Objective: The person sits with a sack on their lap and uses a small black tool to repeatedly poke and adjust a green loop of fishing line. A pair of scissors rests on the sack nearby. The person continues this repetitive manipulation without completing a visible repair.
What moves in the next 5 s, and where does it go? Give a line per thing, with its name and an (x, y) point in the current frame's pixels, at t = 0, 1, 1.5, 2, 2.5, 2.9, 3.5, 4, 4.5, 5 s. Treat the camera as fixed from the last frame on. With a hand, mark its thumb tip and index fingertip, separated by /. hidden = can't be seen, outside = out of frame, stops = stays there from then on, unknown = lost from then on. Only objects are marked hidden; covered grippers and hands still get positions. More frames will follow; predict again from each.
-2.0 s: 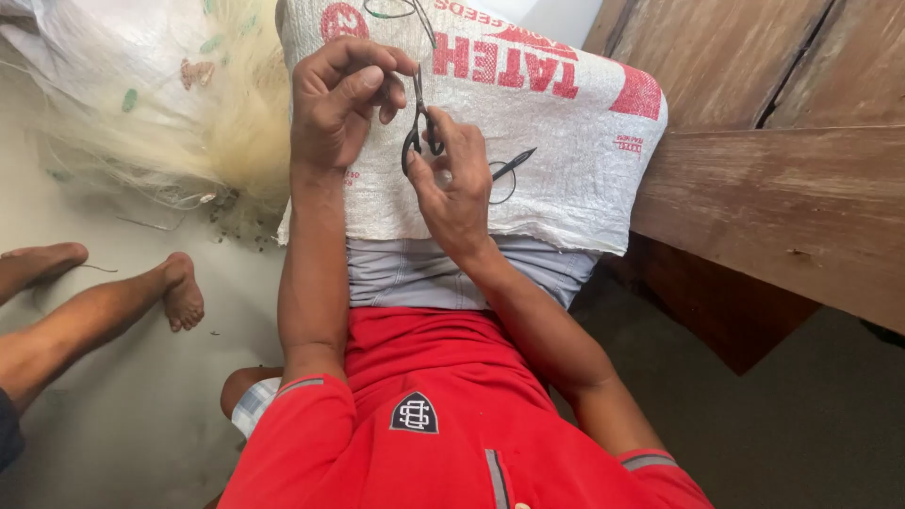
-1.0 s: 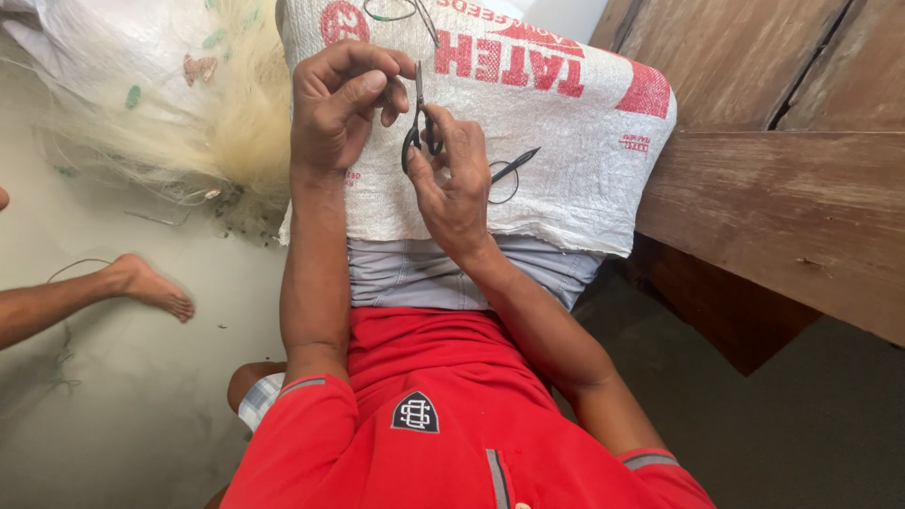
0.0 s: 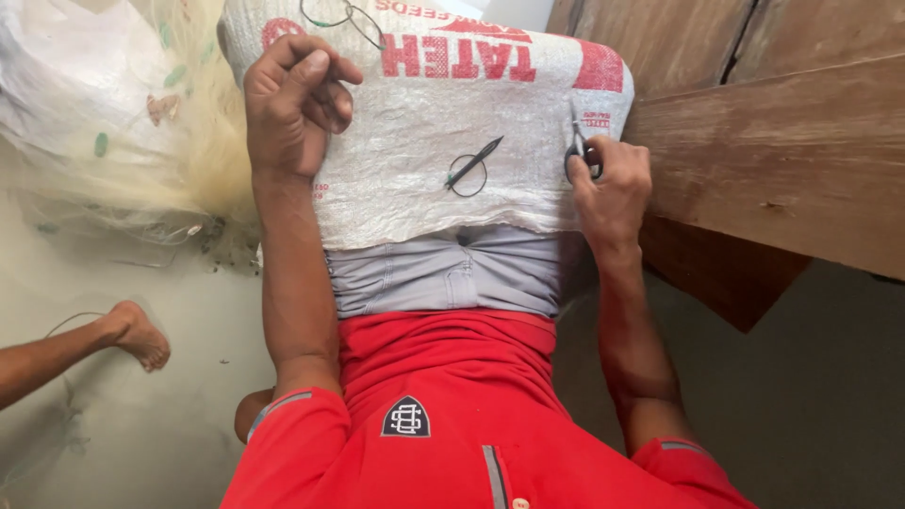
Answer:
small black netting needle: (475, 161) (476, 158) (418, 125) (432, 130) (414, 132) (408, 130) (410, 105) (425, 98) (415, 94) (418, 100)
green and black line loop: (327, 11) (316, 11) (326, 41) hidden hidden hidden hidden (332, 2) (335, 18) (330, 16)
green and black line loop: (365, 27) (380, 17) (390, 31) (414, 49) (385, 49) (384, 45) (389, 25) (395, 13) (385, 15) (381, 16)
left hand: (319, 57)/(325, 55) (310, 66)/(318, 65) (323, 88)/(336, 86) (318, 77)/(330, 79) (304, 73)/(312, 71) (320, 83)/(310, 67) (310, 65)/(311, 56) (342, 69)/(345, 65) (355, 91)/(353, 80) (350, 80)/(348, 80)
right hand: (576, 162)/(585, 145) (479, 145)/(485, 154) (445, 87)/(390, 94) (406, 122)/(409, 114) (388, 128)/(394, 119) (387, 125)/(390, 117) (392, 112)/(393, 105) (403, 104)/(406, 97) (404, 98)/(404, 90) (407, 106)/(408, 100)

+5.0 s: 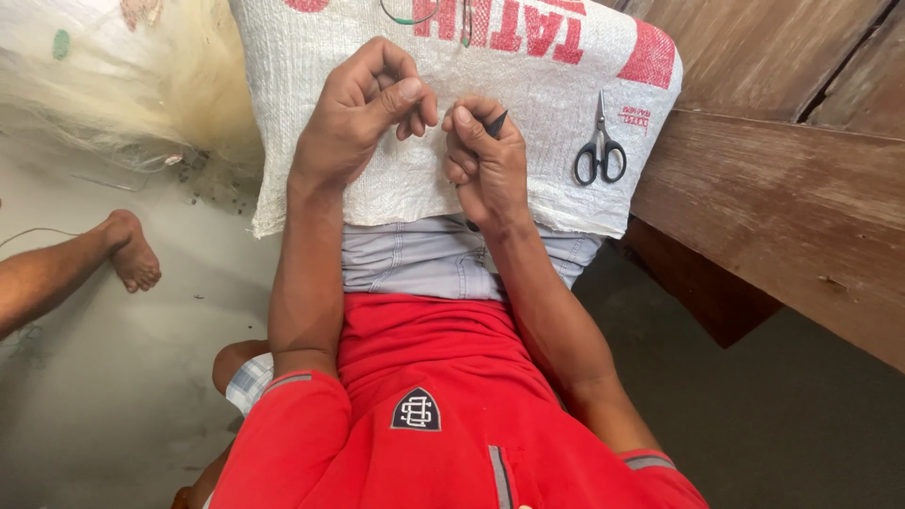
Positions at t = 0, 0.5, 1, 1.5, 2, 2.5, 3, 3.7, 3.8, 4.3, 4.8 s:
small black netting needle: (492, 129) (494, 139) (518, 156) (503, 140) (500, 141) (513, 146) (501, 133) (494, 127) stops
green and black line loop: (407, 10) (411, 17) (383, 8) (362, 1) (374, 14) (402, 20) (380, 3) outside outside outside (382, 7)
green and black line loop: (467, 21) (463, 26) (515, 39) (480, 27) (478, 31) (496, 34) (483, 16) outside outside (469, 3) (464, 4)
left hand: (417, 89)/(413, 86) (419, 98)/(429, 83) (384, 77)/(383, 65) (348, 59)/(355, 55) (365, 67)/(363, 71) (412, 84)/(414, 70) (386, 68)/(388, 53) (392, 61)/(391, 50) (400, 68)/(398, 53) (397, 67)/(404, 40) (396, 73)/(408, 57)
right hand: (464, 115)/(464, 106) (466, 125)/(466, 115) (511, 144)/(509, 130) (478, 128)/(480, 116) (474, 127)/(475, 119) (488, 130)/(489, 119) (476, 110)/(476, 101) (471, 101)/(470, 95) (471, 101)/(468, 96) stops

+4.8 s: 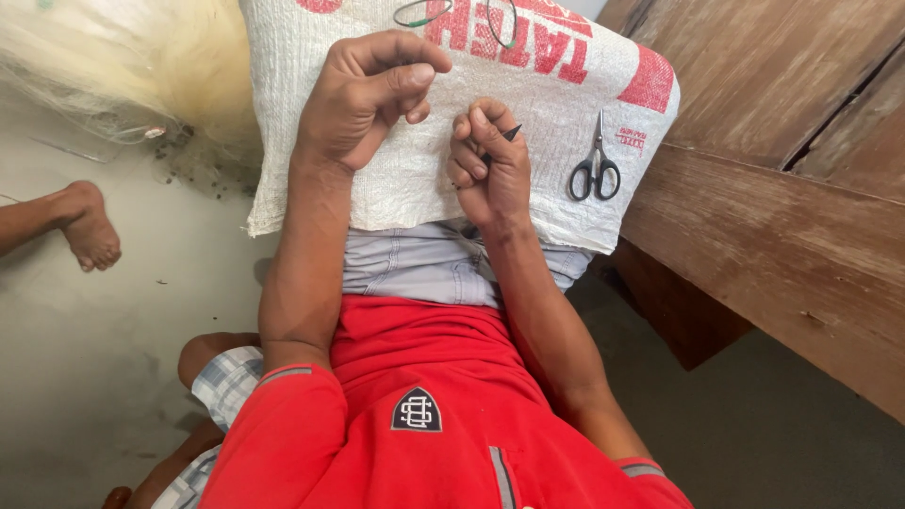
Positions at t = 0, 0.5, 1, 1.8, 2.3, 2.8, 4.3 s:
black-handled scissors: (595, 160) (595, 160) (599, 162) (491, 125) (491, 84) (485, 81) (590, 134)
green and black line loop: (421, 13) (417, 20) (420, 17) (410, 23) (410, 25) (408, 30) hidden
left hand: (426, 78)/(439, 64) (425, 89)/(436, 66) (431, 83)/(443, 57) (423, 96)/(443, 62) (418, 99)/(441, 61) (416, 101)/(440, 63) (400, 42)/(404, 21)
right hand: (482, 115)/(480, 109) (539, 167)/(546, 150) (592, 189)/(615, 163) (488, 134)/(505, 98) (500, 90)/(506, 65) (493, 84)/(500, 62) (580, 151)/(602, 119)

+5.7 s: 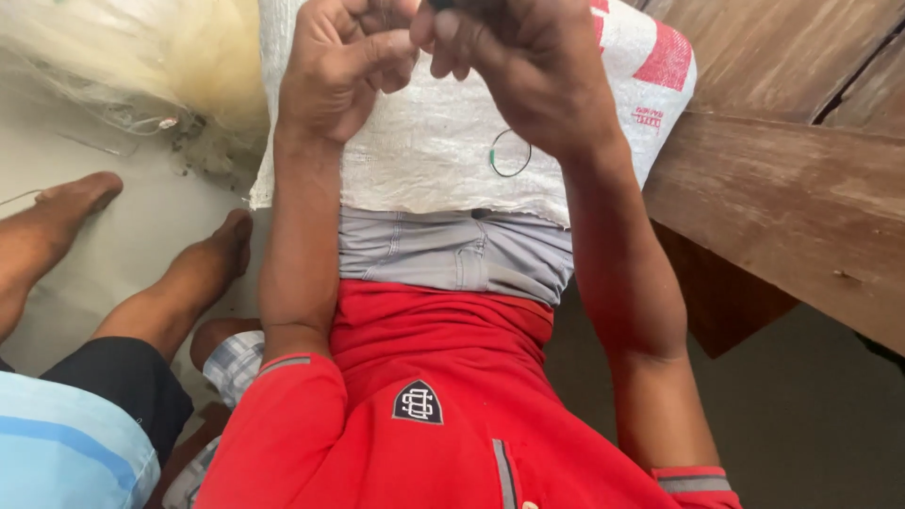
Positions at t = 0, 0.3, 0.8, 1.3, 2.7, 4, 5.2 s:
small black netting needle: (467, 4) (478, 8) (494, 13) (509, 18) (629, 114) (485, 47) (415, 162)
left hand: (404, 46)/(407, 12) (397, 40)/(410, 15) (417, 42)/(416, 21) (421, 41)/(417, 14) (412, 50)/(408, 22) (409, 57)/(401, 26) (409, 57)/(397, 25)
right hand: (442, 29)/(430, 32) (460, 30)/(450, 28) (504, 19)/(494, 8) (499, 41)/(492, 14) (638, 116)/(651, 94) (476, 53)/(462, 32) (403, 200)/(401, 209)

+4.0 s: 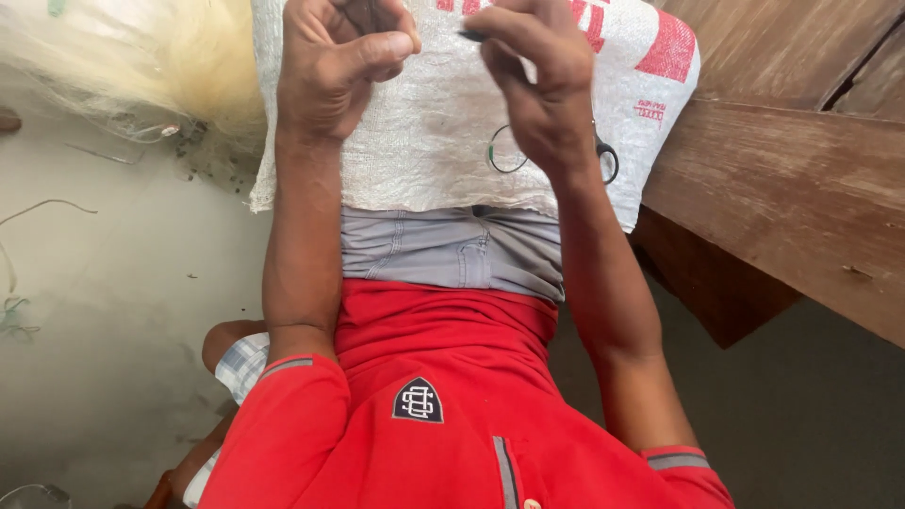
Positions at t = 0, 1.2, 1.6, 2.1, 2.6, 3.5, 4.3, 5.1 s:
small black netting needle: (484, 38) (412, 158) (426, 121) (531, 63) (453, 63) (442, 74) (514, 17) (497, 56)
left hand: (406, 50)/(397, 17) (406, 50)/(393, 17) (400, 54)/(391, 21) (411, 54)/(403, 27) (412, 60)/(404, 33) (412, 63)/(409, 33) (407, 61)/(403, 30) (405, 63)/(401, 37)
right hand: (475, 45)/(460, 23) (401, 197)/(398, 206) (432, 109)/(433, 87) (531, 96)/(554, 75) (448, 67)/(436, 48) (435, 65)/(442, 13) (555, 18)/outside (461, 58)/(472, 22)

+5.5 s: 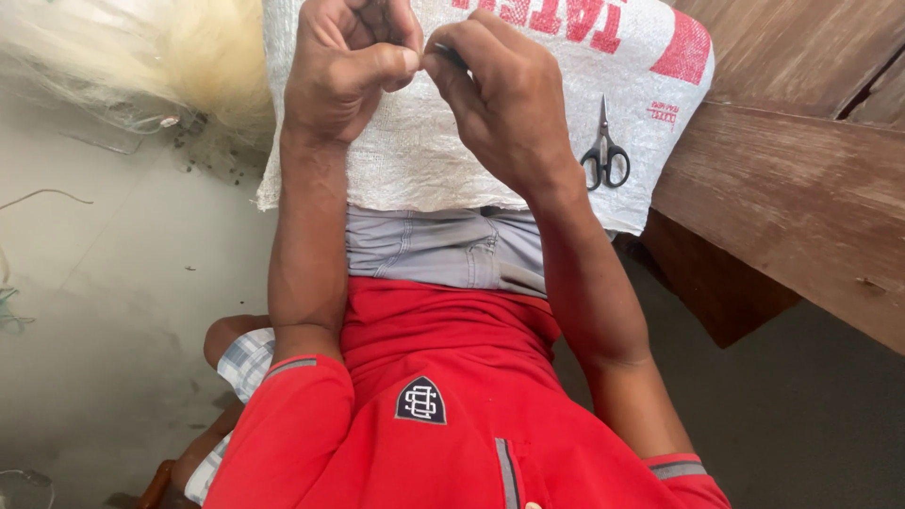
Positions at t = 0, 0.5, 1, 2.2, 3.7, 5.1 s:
small black netting needle: (452, 57) (455, 51) (473, 73) (535, 114) (522, 82) (515, 125)
left hand: (409, 66)/(409, 35) (409, 64)/(406, 37) (409, 56)/(401, 33) (390, 37)/(381, 18) (448, 71)/(437, 50) (442, 75)/(436, 50)
right hand: (425, 58)/(434, 59) (423, 54)/(428, 49) (437, 65)/(435, 65) (541, 100)/(534, 43) (514, 88)/(511, 56) (507, 138)/(498, 146)

